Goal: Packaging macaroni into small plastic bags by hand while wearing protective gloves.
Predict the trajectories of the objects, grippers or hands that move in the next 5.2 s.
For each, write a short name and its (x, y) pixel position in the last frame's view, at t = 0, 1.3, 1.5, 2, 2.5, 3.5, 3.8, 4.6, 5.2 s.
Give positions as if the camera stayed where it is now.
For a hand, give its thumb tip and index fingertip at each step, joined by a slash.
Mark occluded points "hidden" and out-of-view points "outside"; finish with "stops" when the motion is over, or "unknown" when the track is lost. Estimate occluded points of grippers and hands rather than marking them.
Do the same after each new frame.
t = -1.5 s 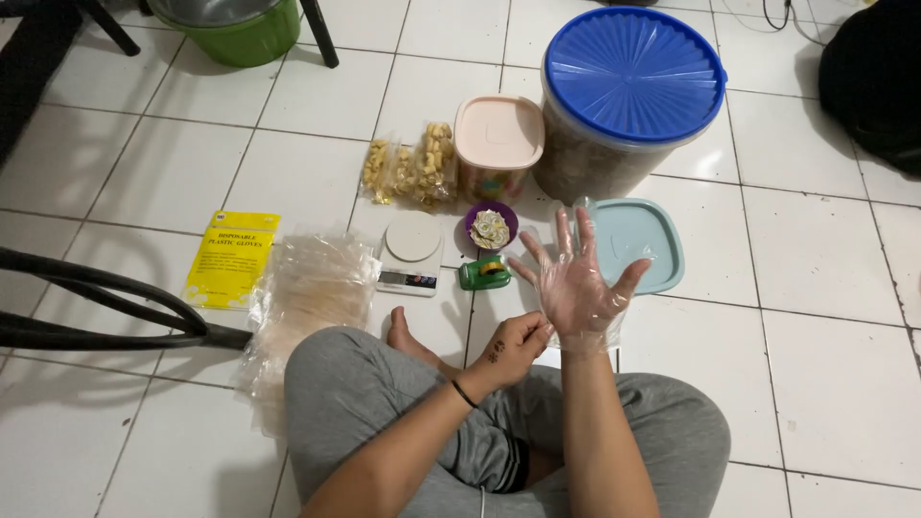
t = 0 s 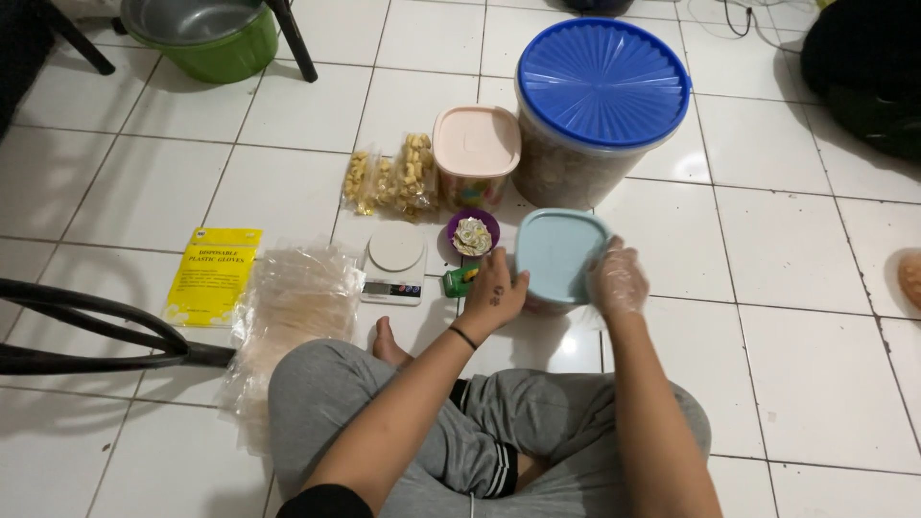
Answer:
light blue plastic lid: (561, 255) (540, 270) (536, 267) (539, 272) (541, 273) (540, 271) (539, 272) (557, 259) (687, 252)
clear floral container of macaroni: (557, 276) (537, 286) (533, 283) (536, 288) (537, 290) (536, 288) (536, 288) (538, 297) (570, 253)
left hand: (525, 271)/(503, 253) (525, 264)/(507, 242) (517, 255)/(495, 234) (525, 269)/(502, 239) (524, 266)/(502, 237) (523, 262)/(502, 238) (524, 266)/(503, 235) (508, 244)/(504, 250) (546, 268)/(542, 279)
right hand: (592, 265)/(611, 244) (543, 253)/(565, 225) (543, 250)/(564, 222) (539, 236)/(573, 232) (541, 232)/(577, 233) (542, 232)/(582, 228) (541, 231)/(579, 228) (591, 223)/(610, 229) (712, 289)/(733, 291)

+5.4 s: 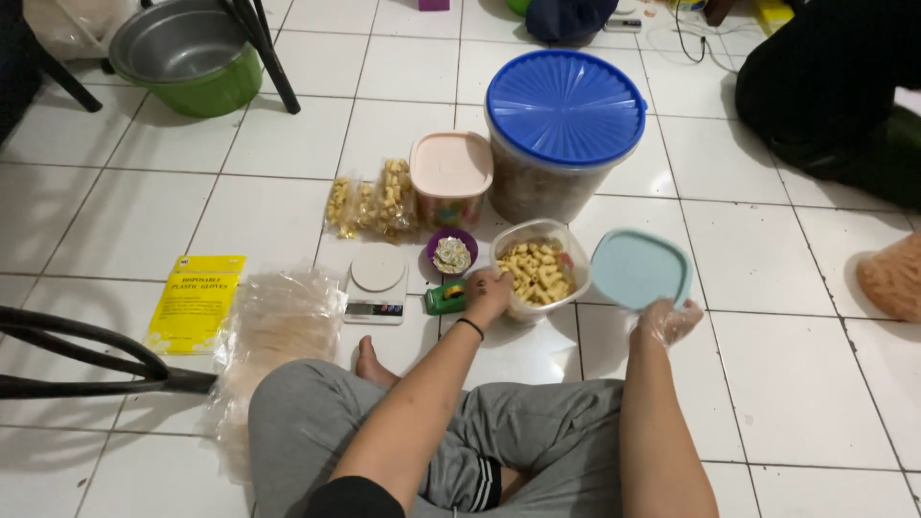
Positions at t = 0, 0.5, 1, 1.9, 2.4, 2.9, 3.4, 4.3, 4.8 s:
light blue plastic lid: (640, 269) (546, 325) (510, 319) stops
small clear plastic bag: hidden hidden hidden hidden hidden (246, 316) (348, 247) (405, 243) (452, 280)
left hand: (506, 276)/(505, 287) (497, 262)/(482, 279) (500, 278)/(497, 288) (322, 295)/(327, 293) (254, 333)/(242, 324) (232, 322)/(188, 301) (298, 259)/(310, 261) (362, 262)/(371, 261) (402, 276)/(408, 293)
right hand: (670, 301)/(687, 301) (580, 309)/(603, 309) (572, 309)/(579, 310) (479, 286)/(495, 270) (294, 342)/(298, 296) (269, 315)/(270, 307) (397, 246)/(414, 249) (484, 267)/(492, 252) (498, 266)/(514, 259)

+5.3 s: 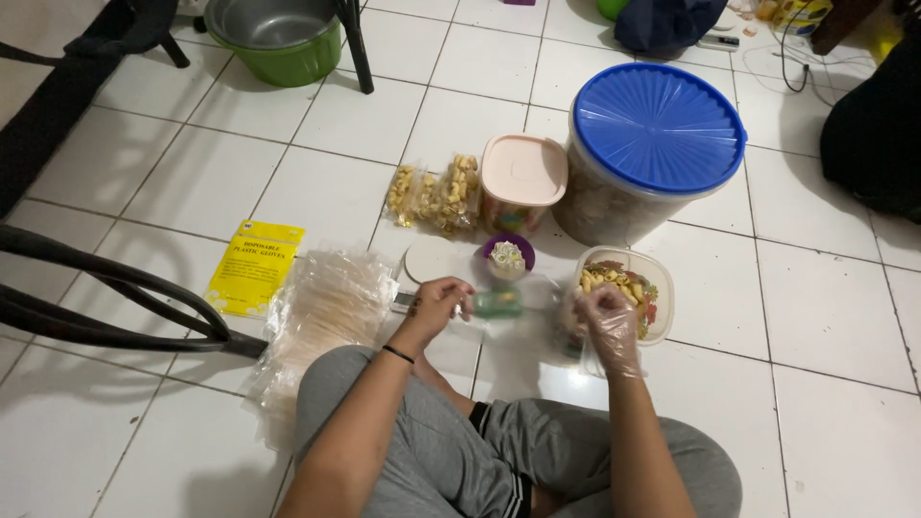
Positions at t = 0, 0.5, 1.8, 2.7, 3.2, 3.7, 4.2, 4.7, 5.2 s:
small clear plastic bag: (521, 309) (446, 281) (494, 288) (521, 291) (509, 295) (524, 321) (506, 294) (501, 299) (516, 305)
left hand: (464, 293)/(473, 291) (421, 258)/(427, 294) (499, 302)/(494, 316) (525, 331)/(517, 339) (486, 260)/(498, 273) (503, 282)/(509, 284) (479, 266)/(483, 270) (478, 279)/(486, 278) (485, 285)/(488, 289)
right hand: (575, 295)/(586, 306) (548, 318)/(564, 309) (502, 318)/(505, 317) (516, 303)/(523, 287) (531, 301)/(523, 300) (511, 314)/(510, 293) (583, 299)/(604, 261) (580, 309)/(584, 285) (591, 265)/(598, 254)

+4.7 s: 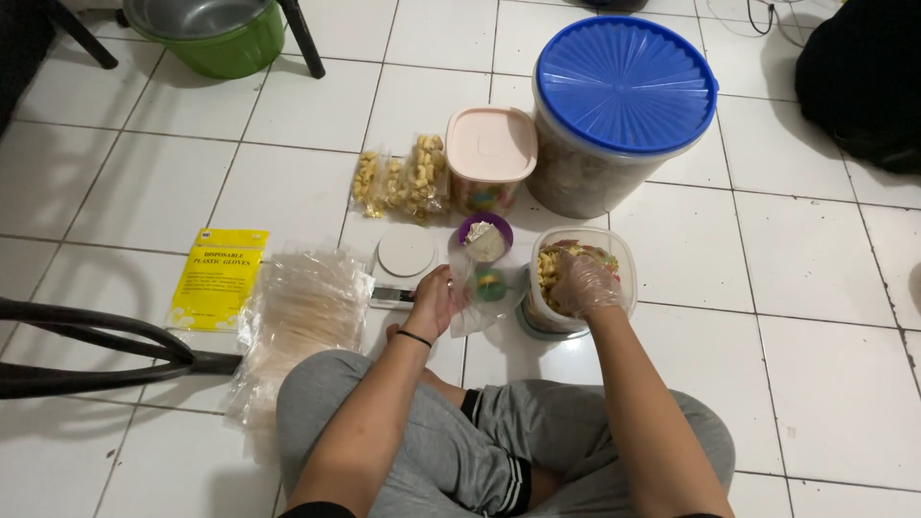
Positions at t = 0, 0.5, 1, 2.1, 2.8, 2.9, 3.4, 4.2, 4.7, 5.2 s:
left hand: (453, 267)/(462, 266) (462, 272)/(465, 277) (466, 281)/(478, 282) (469, 279)/(474, 288) (462, 273)/(472, 283) (458, 272)/(471, 281) (453, 270)/(470, 282) (466, 264)/(472, 278) (458, 268)/(470, 277) (449, 253)/(466, 270)
right hand: (560, 287)/(561, 261) (563, 246)/(570, 233) (504, 285)/(498, 245) (471, 263)/(491, 236) (542, 296)/(547, 254) (545, 299)/(552, 264) (565, 264)/(563, 254) (482, 281)/(487, 241) (502, 255)/(501, 221) (540, 301)/(554, 257)

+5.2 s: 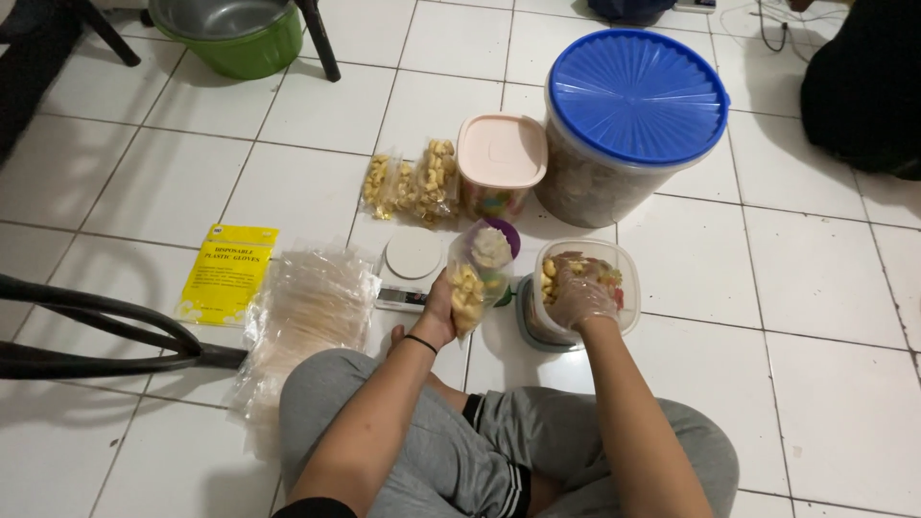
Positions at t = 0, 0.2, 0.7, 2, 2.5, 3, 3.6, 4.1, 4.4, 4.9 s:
small clear plastic bag: (476, 283) (480, 282) (486, 289) (493, 290) (486, 290) (485, 292) (486, 289) (489, 293) stops
left hand: (456, 254)/(472, 272) (462, 256)/(477, 277) (462, 265)/(478, 280) (472, 270)/(483, 292) (473, 258)/(474, 284) (465, 264)/(480, 284) (459, 255)/(482, 280) (464, 257)/(487, 283) (465, 259)/(494, 287) (468, 257)/(494, 286)
right hand: (544, 305)/(560, 263) (570, 290)/(563, 276) (546, 307)/(560, 295) (504, 271)/(499, 246) (568, 252)/(565, 235) (548, 303)/(549, 279) (552, 304)/(557, 303) (568, 250)/(569, 243) (518, 221)/(518, 207) (514, 225)/(512, 214)

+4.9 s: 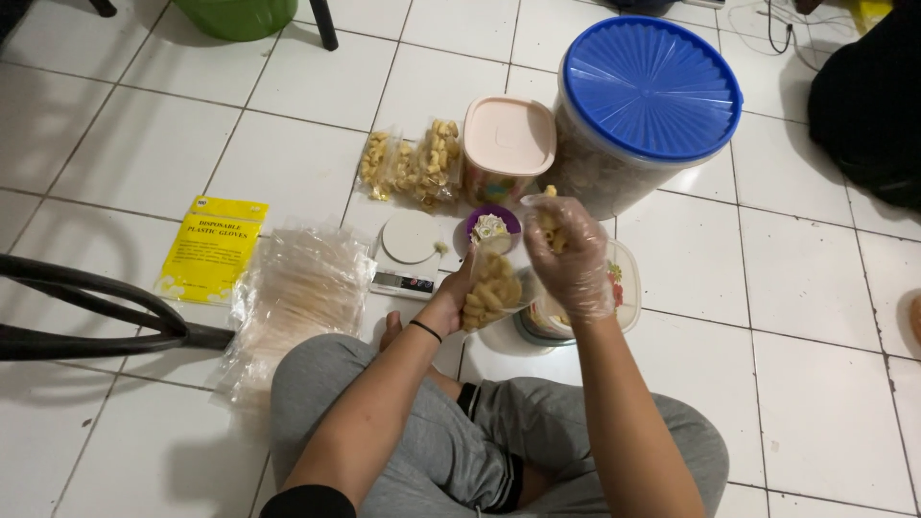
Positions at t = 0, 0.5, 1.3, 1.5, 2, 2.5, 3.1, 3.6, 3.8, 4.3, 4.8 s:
small clear plastic bag: (494, 286) (493, 279) (400, 215) (405, 219) (427, 227) (429, 226) (464, 259) (484, 279) (486, 291) (481, 285) (488, 293)
left hand: (471, 244)/(495, 276) (463, 248)/(488, 277) (380, 216)/(409, 234) (380, 215)/(408, 230) (378, 208)/(405, 216) (382, 195)/(409, 205) (438, 224)/(460, 243) (474, 252)/(481, 276) (483, 253)/(479, 280) (468, 259)/(468, 281) (475, 252)/(496, 271)
right hand: (528, 215)/(527, 204) (497, 252)/(506, 214) (476, 226)/(475, 217) (445, 272)/(451, 264) (438, 258)/(444, 258) (443, 247)/(443, 243) (496, 255)/(492, 230) (550, 265)/(545, 258) (518, 295)/(516, 291) (541, 314)/(564, 259) (549, 306)/(555, 300)

